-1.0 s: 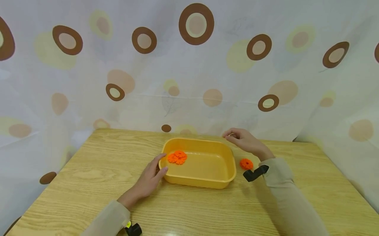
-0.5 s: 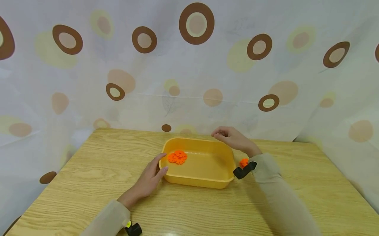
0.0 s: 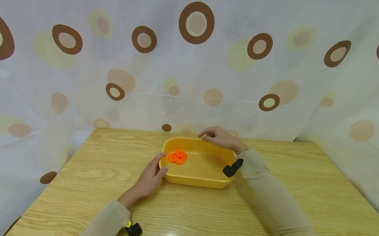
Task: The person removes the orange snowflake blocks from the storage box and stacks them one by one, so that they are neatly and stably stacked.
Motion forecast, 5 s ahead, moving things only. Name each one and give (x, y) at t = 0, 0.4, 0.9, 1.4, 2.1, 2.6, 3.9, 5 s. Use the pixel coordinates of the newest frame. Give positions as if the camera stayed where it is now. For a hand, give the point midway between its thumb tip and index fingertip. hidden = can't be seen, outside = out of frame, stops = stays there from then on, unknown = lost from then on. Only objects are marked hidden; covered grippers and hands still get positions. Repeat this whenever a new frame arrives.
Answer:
orange snowflake block: (180, 153) (180, 153) (180, 153) (181, 153) (184, 151) (184, 153) (192, 144) (217, 147)
right hand: (203, 137) (195, 142) (185, 151) (183, 154) (186, 157) (185, 157) (193, 147) (217, 148)

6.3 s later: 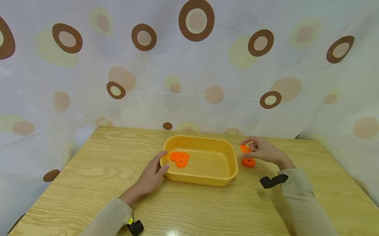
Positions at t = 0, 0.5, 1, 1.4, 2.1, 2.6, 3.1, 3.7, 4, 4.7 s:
orange snowflake block: (246, 149) (250, 153) (248, 159) stops
right hand: (243, 150) (249, 153) (248, 160) (248, 160) (248, 157) (244, 153) (239, 149) (231, 146) (224, 144) (208, 144)

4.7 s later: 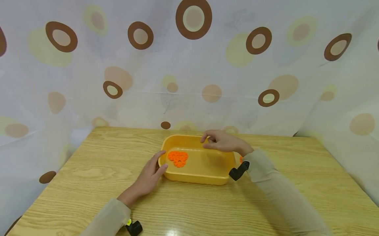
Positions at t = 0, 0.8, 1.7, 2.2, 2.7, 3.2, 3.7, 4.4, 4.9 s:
orange snowflake block: (179, 163) (179, 163) (179, 163) (180, 162) (180, 162) (180, 158) (182, 157) (188, 143) (202, 138)
right hand: (206, 144) (193, 151) (185, 154) (185, 160) (185, 159) (188, 158) (186, 153) (194, 142) (206, 137)

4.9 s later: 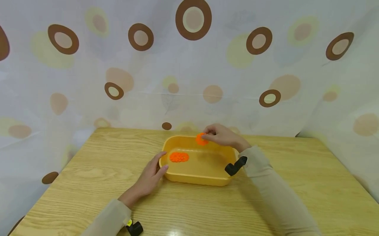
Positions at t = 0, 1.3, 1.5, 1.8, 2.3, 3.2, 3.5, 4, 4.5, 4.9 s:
orange snowflake block: (203, 139) (227, 141) (231, 143) (236, 144) (241, 145) (248, 154) (248, 157) stops
right hand: (206, 138) (231, 140) (235, 143) (240, 143) (244, 145) (251, 152) stops

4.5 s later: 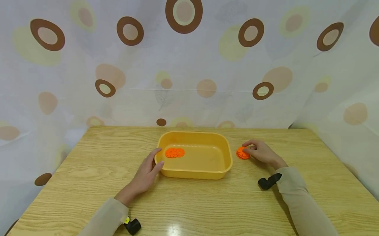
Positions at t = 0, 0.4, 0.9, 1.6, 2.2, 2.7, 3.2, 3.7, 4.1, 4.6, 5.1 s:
right hand: (245, 147) (245, 146) (246, 145) (242, 140) (232, 137) (222, 133) (212, 132) (203, 134) (195, 135) (188, 138) (185, 146)

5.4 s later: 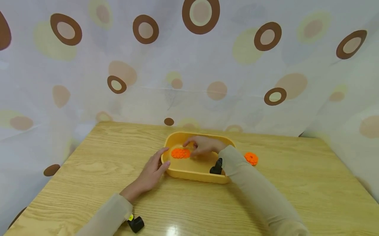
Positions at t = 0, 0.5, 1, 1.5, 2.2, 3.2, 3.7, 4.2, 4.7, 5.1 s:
orange snowflake block: (185, 153) (185, 153) (186, 155) (187, 156) (188, 154) (189, 139) (195, 134) (204, 136) (213, 138) (220, 140)
right hand: (192, 151) (192, 153) (191, 154) (194, 155) (195, 154) (195, 138) (200, 133) (209, 135) (218, 138) (225, 140)

